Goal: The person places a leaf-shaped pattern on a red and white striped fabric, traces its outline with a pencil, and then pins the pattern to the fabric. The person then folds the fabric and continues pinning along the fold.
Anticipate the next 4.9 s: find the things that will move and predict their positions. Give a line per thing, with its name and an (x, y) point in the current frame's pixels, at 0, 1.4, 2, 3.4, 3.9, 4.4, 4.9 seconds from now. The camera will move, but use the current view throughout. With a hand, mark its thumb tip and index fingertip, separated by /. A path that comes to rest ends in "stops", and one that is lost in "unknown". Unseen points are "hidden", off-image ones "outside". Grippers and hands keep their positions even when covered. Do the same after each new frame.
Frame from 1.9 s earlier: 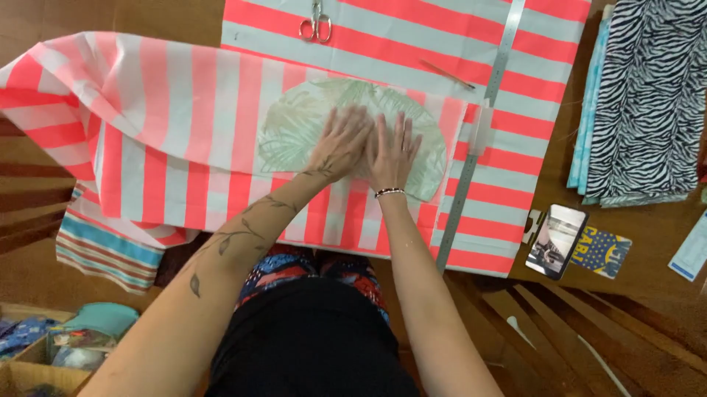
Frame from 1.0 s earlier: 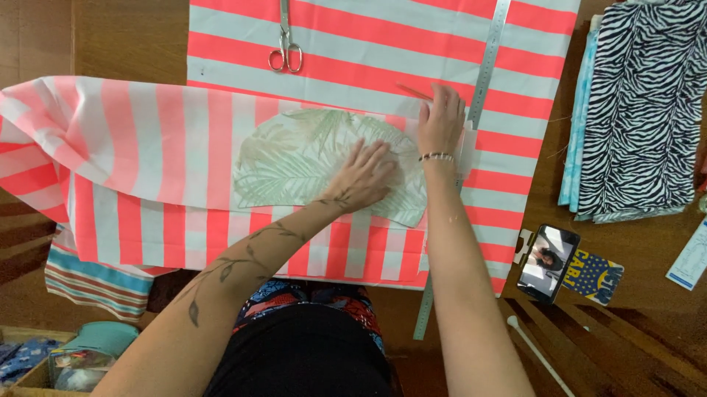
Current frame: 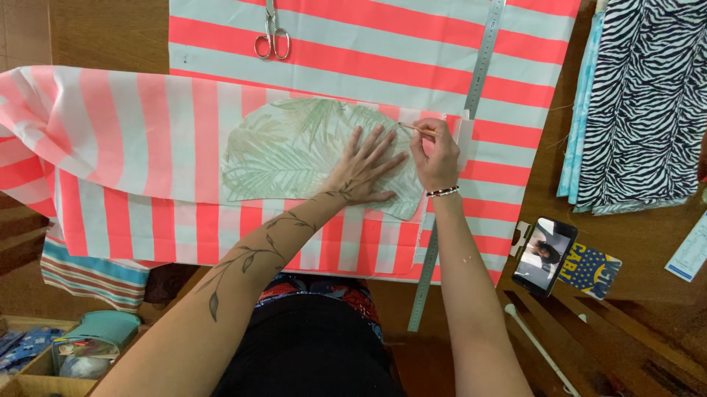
thin orange pencil: (423, 131) (436, 154) (440, 156) (431, 155) (439, 170) stops
left hand: (397, 194)/(410, 151) (396, 195)/(410, 154) (395, 197)/(409, 155) (398, 199)/(412, 152) (399, 201)/(422, 165) (400, 200)/(423, 167) (406, 203)/(426, 178)
right hand: (416, 129)/(419, 126) (440, 154)/(439, 150) (442, 157)/(444, 151) (427, 156)/(425, 154) (438, 172)/(435, 170) stops

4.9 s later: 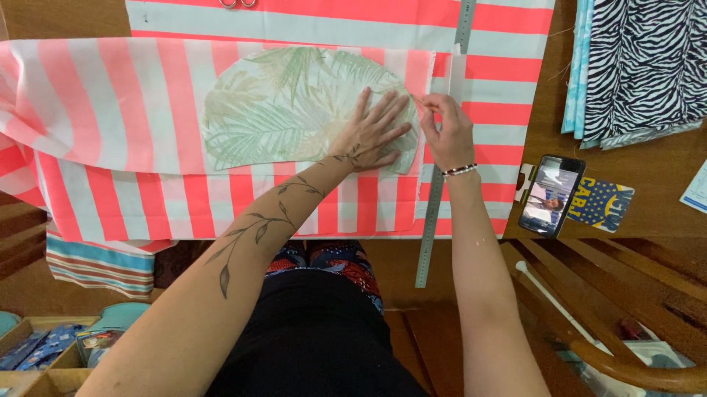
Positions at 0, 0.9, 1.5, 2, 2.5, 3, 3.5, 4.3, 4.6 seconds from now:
thin orange pencil: (429, 106) (437, 141) (434, 165) (428, 182) (426, 187) (425, 190) (419, 188) (401, 185) (397, 184)
left hand: (398, 152)/(417, 121) (403, 159)/(415, 128) (410, 166)/(419, 127) (412, 167)/(420, 127) (410, 167)/(421, 127) (407, 168)/(417, 145) (391, 159)/(407, 171) (392, 165)/(389, 165) (370, 153)/(389, 170)
right hand: (428, 107)/(425, 104) (435, 143)/(434, 140) (434, 168)/(430, 161) (425, 185)/(423, 177) (424, 190)/(424, 184) (423, 193)/(423, 188) (416, 191)/(417, 185) (399, 184)/(396, 179) (392, 185)/(392, 179)

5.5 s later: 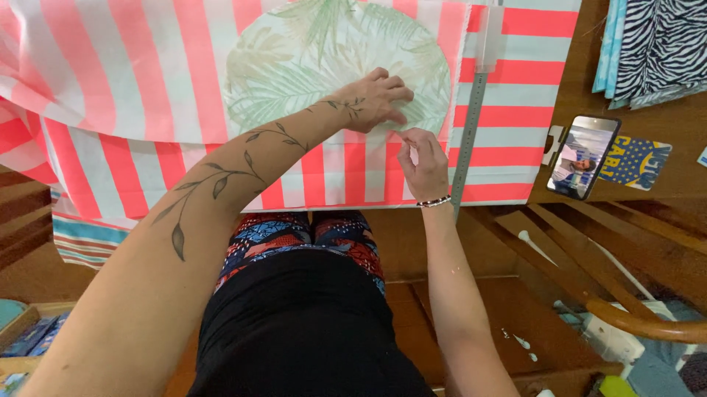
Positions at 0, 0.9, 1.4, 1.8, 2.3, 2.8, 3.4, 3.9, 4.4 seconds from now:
thin orange pencil: (410, 140) (375, 140) (364, 141) (364, 144) (342, 143) (334, 145) (305, 148) (286, 149) (276, 152)
left hand: (380, 118)/(400, 126) (364, 120)/(359, 120) (358, 121)/(355, 123) (355, 125)/(357, 124) (334, 110)/(328, 119) (321, 124)/(320, 125) (294, 115)/(304, 133) (297, 123)/(293, 124) (278, 125)/(290, 120)
right hand: (407, 143)/(405, 135) (371, 140)/(365, 136) (362, 142)/(356, 139) (362, 144)/(356, 141) (340, 145)/(335, 139) (331, 147)/(326, 144) (303, 149)/(297, 147) (284, 151)/(278, 150) (271, 154)/(264, 151)

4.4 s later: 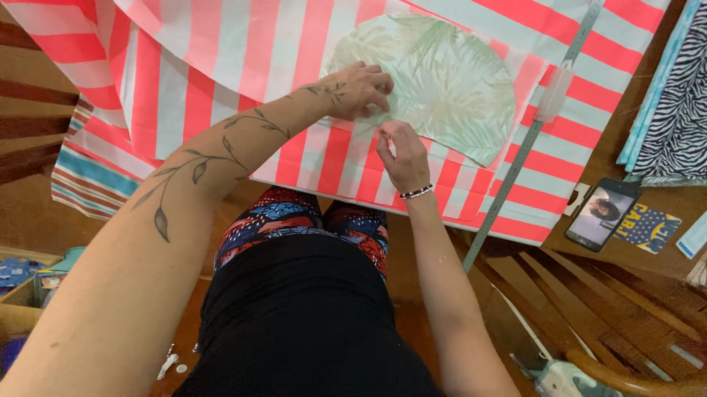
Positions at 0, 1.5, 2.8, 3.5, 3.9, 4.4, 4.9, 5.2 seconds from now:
thin orange pencil: (389, 135) (340, 128) (334, 126) (469, 104) (560, 88) (559, 68) (550, 56) (542, 44)
left hand: (371, 114)/(384, 112) (328, 109)/(342, 104) (324, 110)/(339, 103) (398, 104)/(396, 90) (487, 104)/(494, 85) (502, 99)/(517, 67) (500, 100)/(517, 65) (498, 100)/(514, 60)
right hand: (383, 135)/(380, 130) (337, 128)/(332, 126) (325, 128)/(319, 122) (475, 102)/(480, 99) (565, 87)/(566, 87) (558, 63)/(559, 60) (547, 53)/(546, 50) (538, 45)/(537, 41)

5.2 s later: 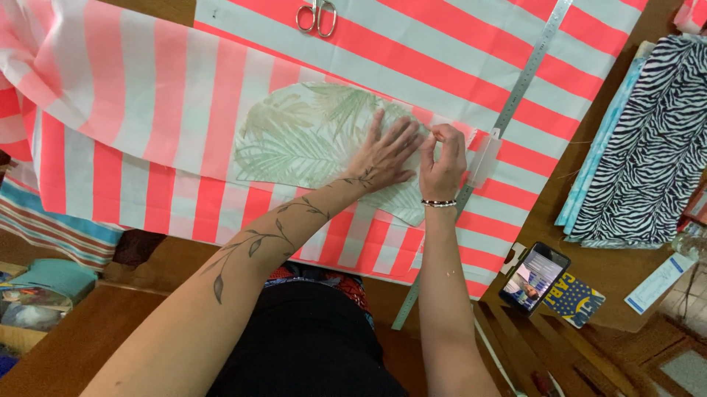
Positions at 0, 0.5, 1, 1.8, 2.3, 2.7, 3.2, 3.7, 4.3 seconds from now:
thin orange pencil: (439, 133) (421, 125) (396, 110) (362, 97) (336, 92) (324, 90) (300, 89) (274, 96) (253, 106)
left hand: (415, 171)/(425, 136) (406, 166)/(404, 124) (392, 166)/(387, 121) (373, 156)/(361, 112) (357, 156)/(350, 109) (346, 148)/(331, 106) (336, 149)/(324, 110) (326, 157)/(299, 116) (311, 165)/(290, 121)
right hand: (434, 134)/(433, 130) (417, 124)/(414, 119) (391, 110)/(387, 106) (355, 100)/(349, 93) (330, 93)/(323, 88) (318, 92)/(311, 86) (294, 92)/(286, 87) (268, 98)/(261, 94) (247, 107)/(240, 103)

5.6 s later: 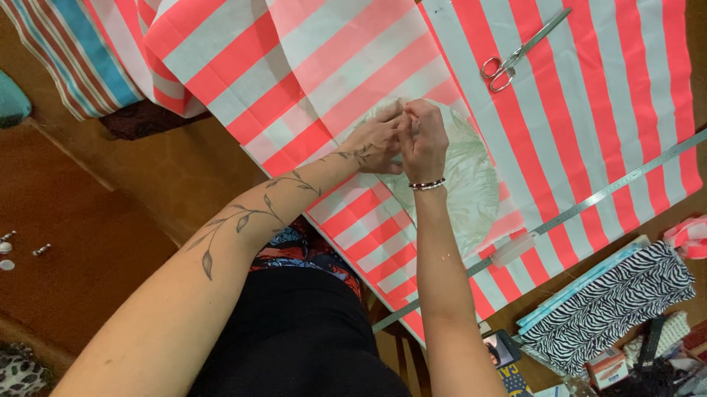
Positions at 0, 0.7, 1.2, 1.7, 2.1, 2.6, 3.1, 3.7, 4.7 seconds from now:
thin orange pencil: (410, 115) (399, 120) (388, 124) (377, 135) (374, 137) (369, 138) (357, 149) (353, 163) (463, 218)
left hand: (408, 178)/(412, 140) (412, 169)/(414, 139) (418, 160)/(429, 129) (412, 148)/(421, 117) (408, 147)/(415, 115) (397, 178)/(400, 143) (402, 168)/(408, 134) (407, 166)/(414, 136) (379, 145)/(385, 125)
right hand: (407, 114)/(405, 107) (395, 124)/(395, 118) (386, 130)/(385, 126) (375, 139)/(373, 134) (373, 141)/(371, 137) (366, 145)/(364, 141) (357, 157)/(354, 153) (351, 165)/(347, 162) (475, 217)/(475, 209)

